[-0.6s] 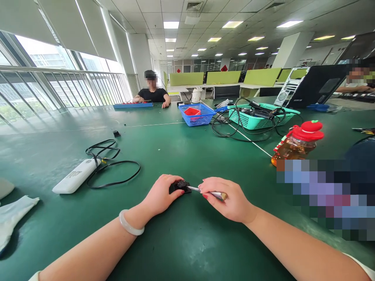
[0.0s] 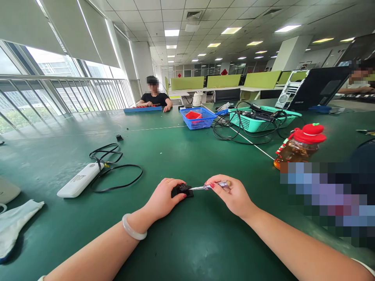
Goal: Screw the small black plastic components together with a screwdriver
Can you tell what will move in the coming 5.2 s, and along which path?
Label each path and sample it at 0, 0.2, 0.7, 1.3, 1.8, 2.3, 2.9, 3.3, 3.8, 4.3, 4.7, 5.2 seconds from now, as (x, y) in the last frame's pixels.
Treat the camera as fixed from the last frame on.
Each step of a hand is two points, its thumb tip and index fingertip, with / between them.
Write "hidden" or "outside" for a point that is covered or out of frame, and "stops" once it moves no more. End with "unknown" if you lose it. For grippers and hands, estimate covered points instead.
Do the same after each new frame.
slim screwdriver with clear handle: (210, 187) (210, 185) (210, 183) (210, 182) (210, 184) (206, 205) (206, 201) (208, 193) (207, 196) (204, 199) stops
small black insert with metal contacts: hidden hidden hidden hidden hidden hidden hidden (188, 181) (202, 174) stops
right hand: (210, 183)/(207, 187) (211, 179)/(208, 184) (212, 176)/(209, 180) (211, 176)/(209, 179) (211, 178)/(209, 183) (204, 210)/(200, 212) (205, 207)/(200, 209) (207, 197)/(202, 198) (206, 200)/(202, 200) (204, 202)/(197, 198) (206, 202)/(199, 198) (206, 205)/(200, 204)

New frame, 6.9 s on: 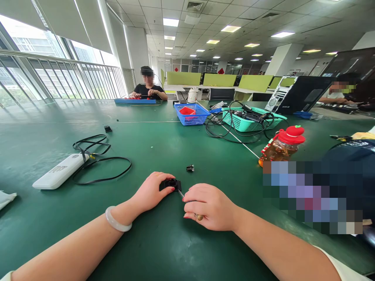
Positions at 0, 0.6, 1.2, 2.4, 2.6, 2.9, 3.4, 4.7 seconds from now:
slim screwdriver with clear handle: (189, 205) (192, 193) (190, 195) (197, 190) (208, 166) (207, 168) (203, 174) (205, 166)
black rectangular plastic frame: (167, 184) (167, 184) (167, 185) (172, 176) (165, 170) (164, 177) hidden hidden
black square plastic socket: (176, 185) (176, 185) (176, 185) (174, 184) (173, 183) (173, 183) (172, 183) (126, 205)
small black insert with metal contacts: (190, 169) (190, 169) (190, 169) (190, 169) (190, 169) (190, 169) (181, 178) hidden
left hand: (173, 187)/(175, 180) (172, 187)/(175, 179) (172, 191)/(175, 179) (169, 181)/(176, 169) (159, 175)/(168, 165) (161, 179)/(166, 175) (171, 187)/(179, 178) (129, 209)/(133, 201)
right hand: (186, 214)/(187, 215) (187, 196)/(187, 196) (186, 200)/(185, 198) (199, 192)/(195, 193) (208, 168)/(204, 169) (206, 164)/(205, 167) (205, 167)/(203, 174) (211, 157)/(210, 163)

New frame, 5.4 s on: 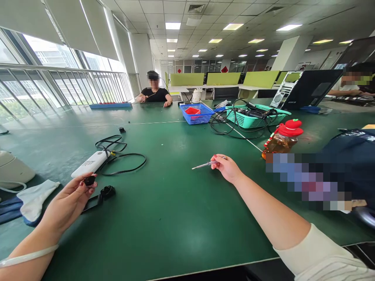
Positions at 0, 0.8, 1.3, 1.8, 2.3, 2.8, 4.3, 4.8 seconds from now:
black rectangular plastic frame: (92, 204) (92, 204) (92, 204) (99, 199) hidden hidden (86, 201) (103, 194)
small black insert with metal contacts: (90, 180) (98, 187) (94, 187) (98, 187) (103, 187) hidden hidden hidden
left hand: (90, 182)/(92, 173) (103, 189)/(106, 182) (100, 187)/(99, 184) (106, 188)/(104, 183) (109, 187)/(111, 180) (107, 187)/(110, 183) (90, 203)/(94, 190) (110, 197)/(113, 186)

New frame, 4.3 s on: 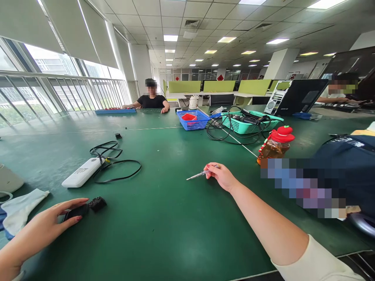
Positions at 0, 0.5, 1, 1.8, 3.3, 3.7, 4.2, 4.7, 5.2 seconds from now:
black rectangular plastic frame: (76, 212) (94, 204) (97, 203) (96, 202) (89, 204) (88, 203) (88, 203) (90, 206) (116, 203)
black square plastic socket: (97, 205) (101, 201) (104, 199) (103, 199) (98, 200) (98, 198) (97, 198) (99, 201) (124, 203)
left hand: (81, 214)/(85, 200) (101, 207)/(106, 195) (104, 205)/(108, 195) (102, 203)/(106, 194) (99, 200)/(101, 193) (97, 200)/(99, 192) (98, 201)/(98, 193) (99, 204)/(100, 194) (121, 208)/(124, 196)

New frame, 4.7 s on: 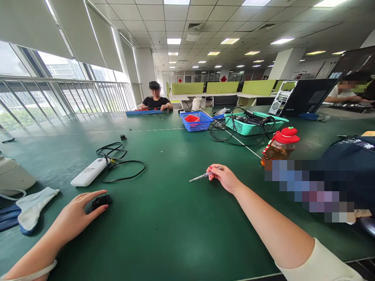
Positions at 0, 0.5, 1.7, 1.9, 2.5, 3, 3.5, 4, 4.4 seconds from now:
slim screwdriver with clear handle: (206, 175) (209, 176) (196, 188) stops
black rectangular plastic frame: (97, 204) (122, 202) (178, 179) stops
black square plastic socket: (105, 200) (129, 202) (184, 179) stops
left hand: (106, 203)/(106, 193) (127, 206)/(129, 196) (183, 183)/(185, 173) (183, 183)/(186, 173) (180, 181)/(185, 171) stops
right hand: (209, 167)/(208, 172) (208, 166)/(211, 173) (190, 192)/(193, 196) (190, 191)/(193, 195) (190, 192)/(190, 193) stops

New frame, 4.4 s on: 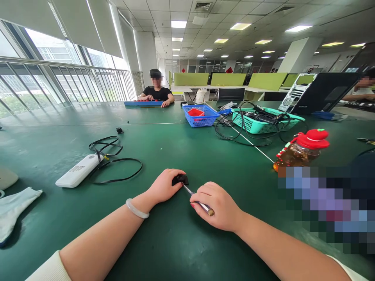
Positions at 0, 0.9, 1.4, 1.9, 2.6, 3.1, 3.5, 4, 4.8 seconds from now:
slim screwdriver with clear handle: (199, 200) (197, 199) (197, 198) (197, 201) (196, 202) (196, 200) (196, 199) (199, 196) (199, 190)
right hand: (194, 202)/(192, 205) (193, 202)/(192, 205) (193, 199)/(192, 204) (193, 200)/(192, 206) (192, 202)/(192, 207) (191, 202)/(193, 206) (193, 201)/(193, 205) (195, 198)/(194, 202) (196, 193)/(194, 196)

